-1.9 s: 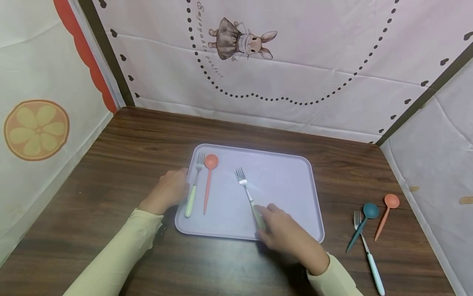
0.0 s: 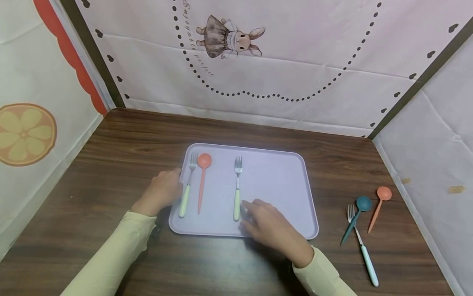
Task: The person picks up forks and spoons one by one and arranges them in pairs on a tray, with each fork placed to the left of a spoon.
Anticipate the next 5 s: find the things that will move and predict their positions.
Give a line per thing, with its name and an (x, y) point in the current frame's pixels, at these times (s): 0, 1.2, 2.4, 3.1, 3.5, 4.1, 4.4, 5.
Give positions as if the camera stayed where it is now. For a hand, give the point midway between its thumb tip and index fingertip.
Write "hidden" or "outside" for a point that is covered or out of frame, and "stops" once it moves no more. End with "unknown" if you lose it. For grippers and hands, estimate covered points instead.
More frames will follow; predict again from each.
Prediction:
right hand: (232, 211) (258, 211) (274, 215) (284, 216) (290, 217) (299, 216) (303, 216) (310, 217)

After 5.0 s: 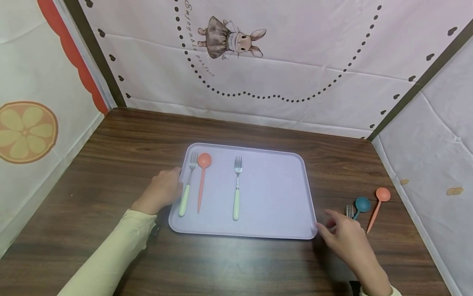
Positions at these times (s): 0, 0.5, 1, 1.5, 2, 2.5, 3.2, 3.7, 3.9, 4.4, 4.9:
teal spoon: (356, 216) (356, 216) (356, 216) (356, 216) (354, 219) (354, 217) (354, 213) (349, 209) (347, 208) (337, 204) (330, 201)
right hand: (309, 218) (319, 218) (327, 219) (333, 229) (336, 230) (338, 232) (341, 221) (337, 217) (335, 217) (328, 215) (320, 214)

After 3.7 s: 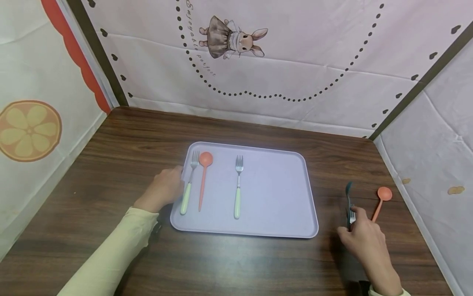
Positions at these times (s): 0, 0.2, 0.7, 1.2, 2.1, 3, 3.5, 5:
teal spoon: (349, 209) (347, 207) (338, 203) (331, 201) (317, 199) (300, 202) (291, 201) (266, 205)
right hand: (338, 217) (336, 216) (328, 215) (321, 213) (309, 208) (292, 214) (284, 214) (262, 217)

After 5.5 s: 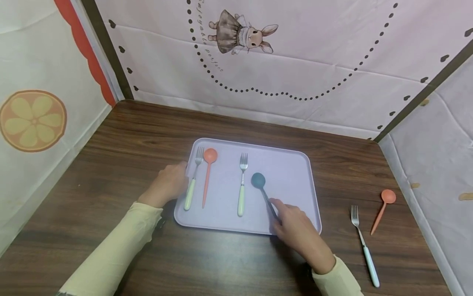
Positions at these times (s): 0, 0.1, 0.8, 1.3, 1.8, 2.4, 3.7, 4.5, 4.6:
teal spoon: (267, 197) (266, 197) (262, 191) (257, 185) (255, 181) stops
right hand: (263, 209) (261, 207) (253, 209) (246, 202) (243, 197) (247, 198) (260, 209) (272, 214) (273, 215)

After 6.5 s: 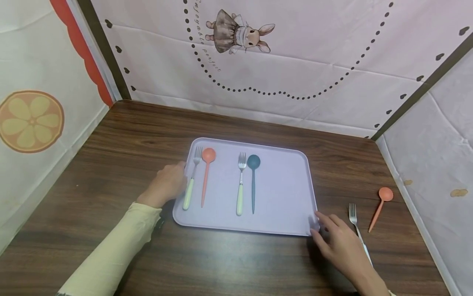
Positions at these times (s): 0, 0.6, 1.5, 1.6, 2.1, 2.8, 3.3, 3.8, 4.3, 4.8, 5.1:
blue-handled fork: (361, 241) (361, 241) (361, 241) (361, 241) (362, 241) (354, 234) (347, 231) (339, 225) (330, 219) (322, 214) (318, 212)
right hand: (302, 221) (317, 228) (337, 235) (340, 236) (350, 249) (343, 242) (336, 238) (328, 232) (320, 227) (312, 222) (308, 220)

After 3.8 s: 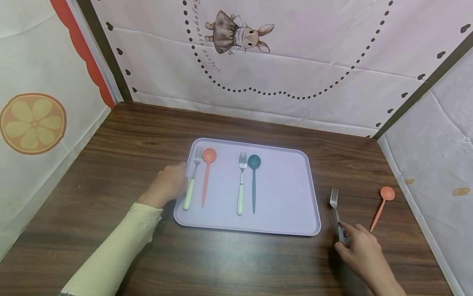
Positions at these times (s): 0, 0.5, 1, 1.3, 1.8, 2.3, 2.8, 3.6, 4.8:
blue-handled fork: (339, 224) (330, 219) (321, 213) (318, 212) (310, 210) (303, 206) (296, 199) (290, 194) (290, 192)
right hand: (329, 232) (321, 226) (313, 222) (308, 220) (303, 218) (297, 213) (290, 208) (281, 202) (298, 201)

